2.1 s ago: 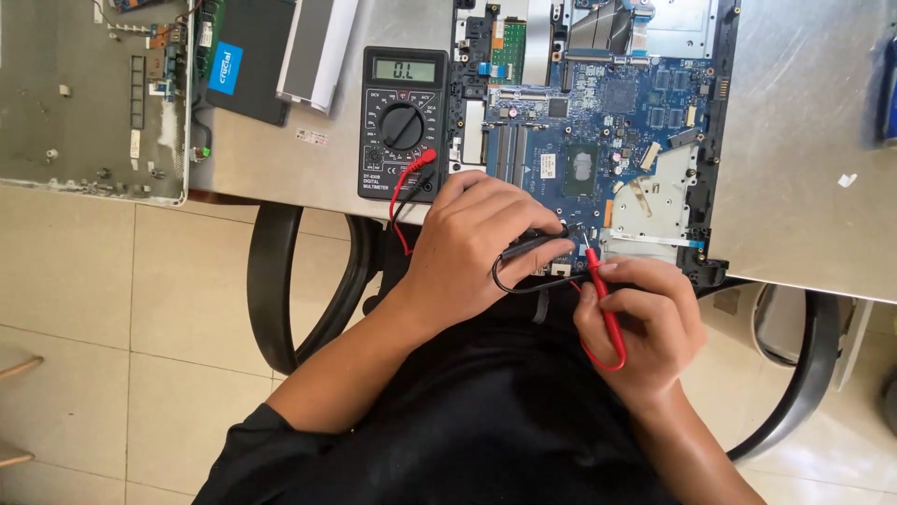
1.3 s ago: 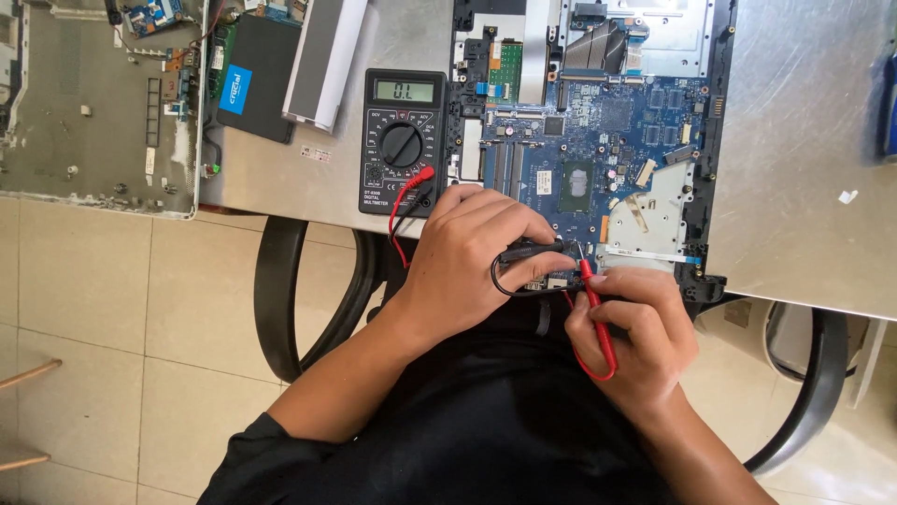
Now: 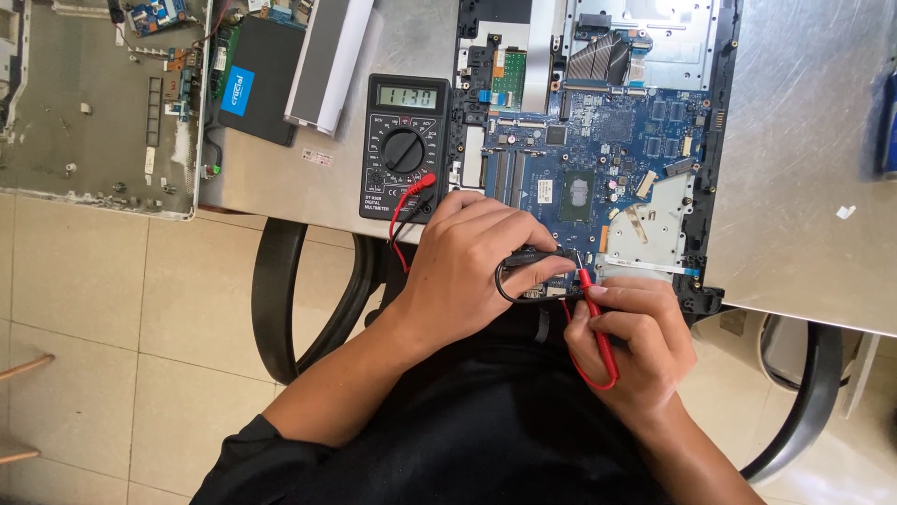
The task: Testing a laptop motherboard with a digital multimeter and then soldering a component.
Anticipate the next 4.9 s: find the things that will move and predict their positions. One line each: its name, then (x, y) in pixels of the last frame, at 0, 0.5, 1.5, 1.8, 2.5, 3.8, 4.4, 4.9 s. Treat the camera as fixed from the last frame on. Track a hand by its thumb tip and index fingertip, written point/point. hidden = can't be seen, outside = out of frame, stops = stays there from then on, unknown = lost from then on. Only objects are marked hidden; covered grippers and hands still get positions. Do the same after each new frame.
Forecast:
black test probe: (534, 258) (531, 259) (531, 259) (530, 260) (528, 260) (513, 253) (537, 229) (543, 209)
left hand: (575, 262)/(539, 258) (570, 262)/(535, 255) (568, 262)/(532, 258) (570, 267)/(536, 259) (568, 260)/(534, 255) (549, 252)/(529, 238) (585, 252)/(545, 211) (585, 228)/(554, 216)
right hand: (582, 294)/(596, 321) (581, 294)/(597, 322) (584, 293)/(598, 322) (583, 295)/(598, 322) (580, 295)/(598, 322) (591, 306)/(612, 315) (586, 301)/(599, 302) (588, 304)/(601, 304)

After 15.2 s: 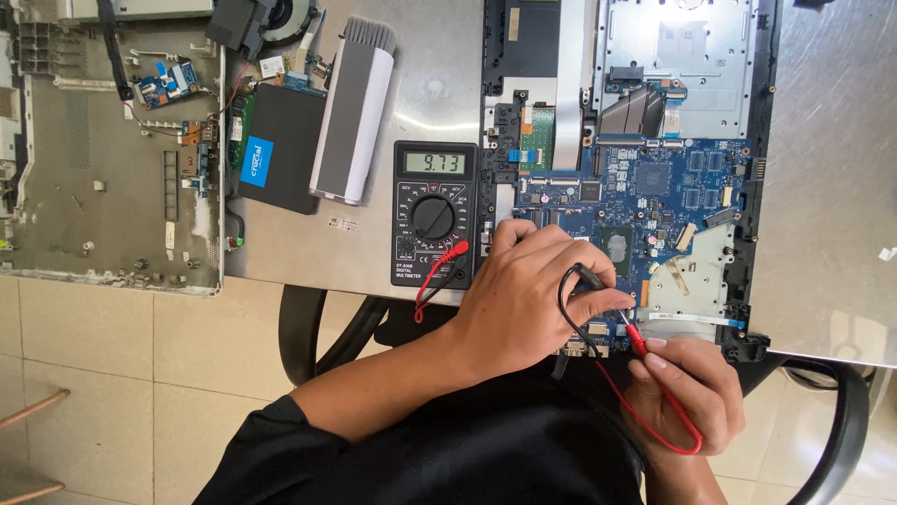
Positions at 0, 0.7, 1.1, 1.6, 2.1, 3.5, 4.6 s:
black digital multimeter: (433, 216) (433, 216) (433, 216) (433, 216) (433, 216) outside outside
red test probe: (653, 368) (653, 369) (657, 371) (670, 419) (703, 478) hidden outside
black test probe: (590, 278) (590, 280) (590, 282) (620, 447) outside hidden outside
left hand: (634, 304)/(601, 287) (633, 305)/(600, 285) (634, 306)/(604, 288) (641, 475)/(648, 463) (538, 428)/(496, 424) outside outside
right hand: (635, 363)/(656, 364) (634, 361)/(656, 363) (640, 365)/(655, 363) (659, 408)/(669, 396) (722, 502)/(700, 448) unknown

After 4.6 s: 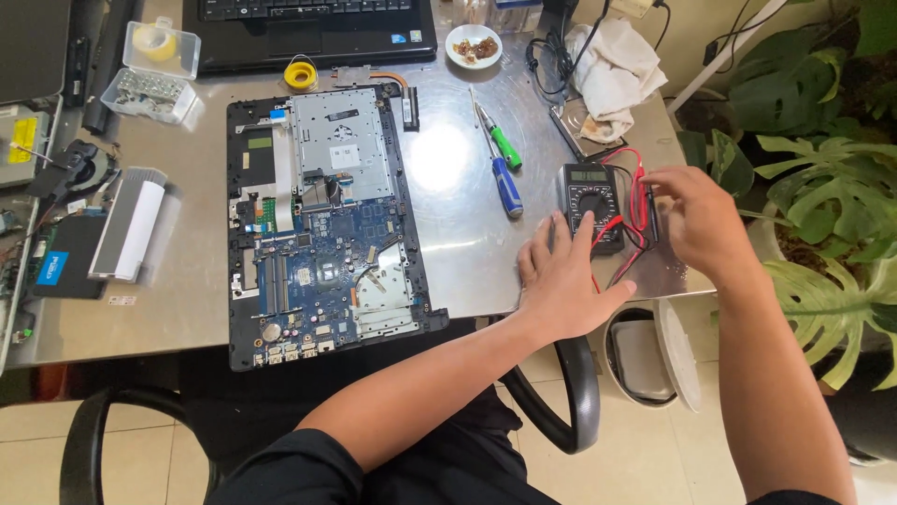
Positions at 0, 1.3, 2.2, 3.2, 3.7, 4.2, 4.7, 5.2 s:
green-handled soldering iron: hidden hidden outside (517, 4) (514, 1) (519, 5) (521, 4) (514, 8)
left hand: (633, 284)/(588, 217) (238, 260)/(240, 242) (228, 257)/(230, 239) (238, 256)/(243, 235) (245, 259)/(249, 238) stops
right hand: (679, 208)/(643, 184) (597, 121)/(612, 86) outside outside outside outside outside outside

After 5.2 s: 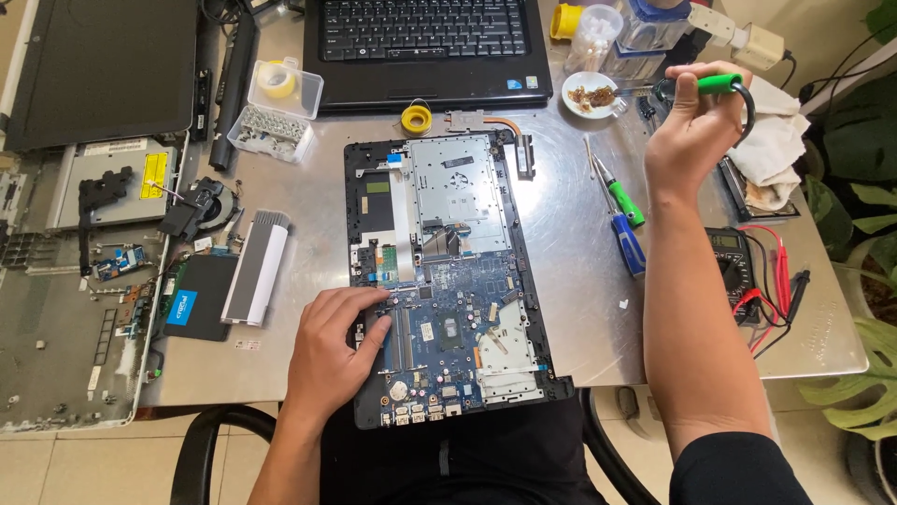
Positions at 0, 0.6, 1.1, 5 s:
yellow solder wire spool: (416, 119) (416, 119) (416, 119) (424, 240)
left hand: (388, 319)/(388, 296) (405, 286)/(408, 257) (521, 201)/(529, 175) (463, 257)/(450, 243)
right hand: (694, 68)/(692, 74) (672, 78)/(673, 80) (704, 77)/(705, 79) unknown

